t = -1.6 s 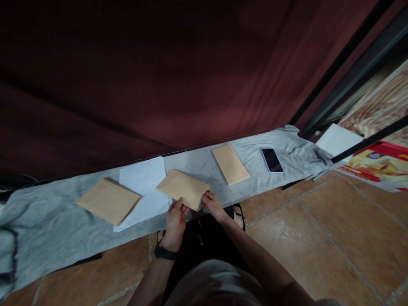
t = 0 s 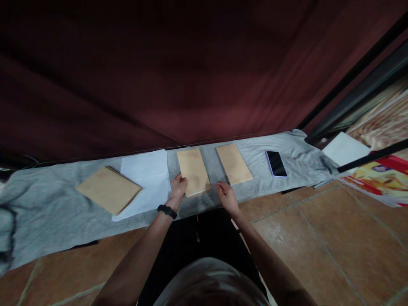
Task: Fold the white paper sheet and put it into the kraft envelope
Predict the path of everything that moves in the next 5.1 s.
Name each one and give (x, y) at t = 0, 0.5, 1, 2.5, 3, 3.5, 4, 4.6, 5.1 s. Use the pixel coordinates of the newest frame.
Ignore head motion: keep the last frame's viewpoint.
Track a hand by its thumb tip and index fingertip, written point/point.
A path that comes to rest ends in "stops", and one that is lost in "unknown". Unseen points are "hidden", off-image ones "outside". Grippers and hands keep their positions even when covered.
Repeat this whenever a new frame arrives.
left hand: (189, 179)/(190, 175) (184, 181)/(181, 174) (199, 166)/(199, 157) (199, 202)/(202, 192) (198, 205)/(202, 195) (198, 205)/(202, 194) (197, 204)/(202, 194) (198, 204)/(201, 194) (197, 191)/(201, 188)
right hand: (217, 186)/(214, 187) (208, 191)/(202, 185) (207, 191)/(201, 185) (206, 186)/(199, 182) (188, 188)/(179, 183) (187, 168)/(181, 161) (194, 184)/(188, 176) (201, 199)/(195, 189) (206, 200)/(199, 194)

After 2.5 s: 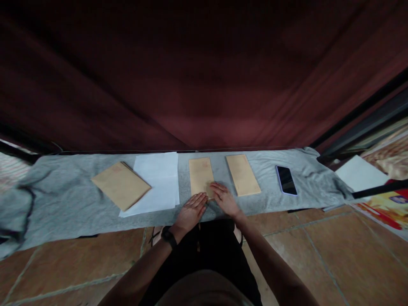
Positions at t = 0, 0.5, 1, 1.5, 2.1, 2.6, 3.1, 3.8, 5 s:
left hand: (205, 208)/(210, 199) (204, 212)/(209, 202) (204, 211)/(210, 201) (204, 211)/(209, 202) (204, 211)/(209, 201) (205, 197)/(208, 195) (212, 176)/(213, 166) (208, 197)/(212, 187) (198, 203)/(205, 196)
right hand: (214, 194)/(208, 188) (195, 192)/(188, 187) (196, 172)/(191, 165) (202, 189)/(197, 181) (208, 206)/(203, 195) (213, 207)/(206, 201) (212, 208)/(206, 201) (216, 206)/(209, 200) (214, 196)/(212, 196)

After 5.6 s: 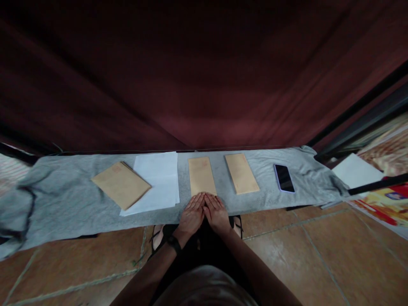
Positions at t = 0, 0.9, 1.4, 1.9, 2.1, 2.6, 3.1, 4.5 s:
left hand: (202, 209)/(206, 197) (198, 211)/(200, 199) (198, 206)/(199, 196) (200, 194)/(198, 183) (207, 193)/(203, 181) (205, 197)/(204, 196) (201, 195)/(195, 197) (210, 178)/(213, 169)
right hand: (205, 209)/(203, 197) (202, 209)/(200, 198) (207, 207)/(207, 196) (206, 205)/(206, 194) (209, 198)/(208, 194) (208, 194)/(208, 200) (214, 198)/(208, 198) (211, 206)/(206, 196)

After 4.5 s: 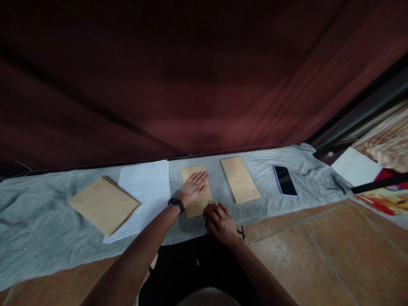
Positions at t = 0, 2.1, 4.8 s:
left hand: (206, 187)/(209, 176) (208, 230)/(213, 213) (209, 230)/(213, 213)

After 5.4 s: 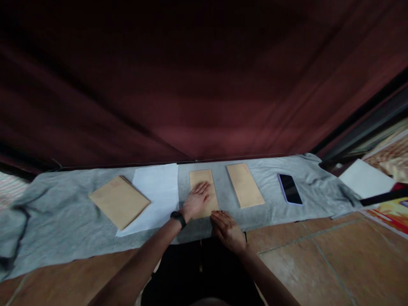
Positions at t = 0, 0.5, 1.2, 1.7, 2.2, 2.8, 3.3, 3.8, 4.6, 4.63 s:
left hand: (210, 198)/(211, 188) (212, 185)/(213, 174) (211, 234)/(216, 217) (210, 236)/(215, 220) (210, 235)/(215, 220) (208, 229)/(211, 218) (196, 222)/(205, 214) (197, 221)/(206, 212) (196, 219)/(201, 216) (196, 218)/(201, 216)
right hand: (217, 228)/(209, 217) (217, 227)/(210, 216) (221, 222)/(213, 217) (208, 196)/(204, 185) (208, 195)/(208, 183) (217, 230)/(212, 215) (215, 221)/(210, 211) (214, 218)/(210, 211) (214, 214)/(207, 206) (214, 215)/(207, 206)

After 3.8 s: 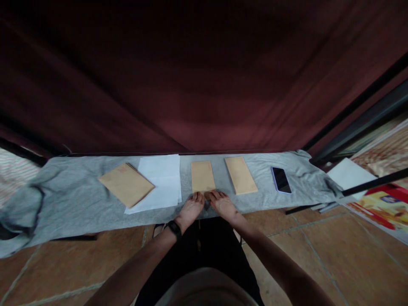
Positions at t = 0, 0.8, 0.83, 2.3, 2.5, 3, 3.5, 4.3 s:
kraft envelope: (203, 178) (202, 177) (201, 177) (203, 182) (202, 180) (203, 180) (203, 180) (199, 166)
left hand: (196, 204)/(205, 197) (195, 202)/(200, 200) (195, 201)/(200, 200) (211, 179)/(213, 171) (211, 188)/(214, 178) (206, 215)/(210, 201) (207, 210)/(210, 201) (194, 177)/(196, 178)
right hand: (212, 202)/(208, 196) (211, 199)/(206, 192) (211, 199)/(206, 192) (212, 206)/(208, 196) (213, 206)/(208, 197) (216, 204)/(210, 199) (220, 205)/(217, 195) (217, 191)/(214, 189)

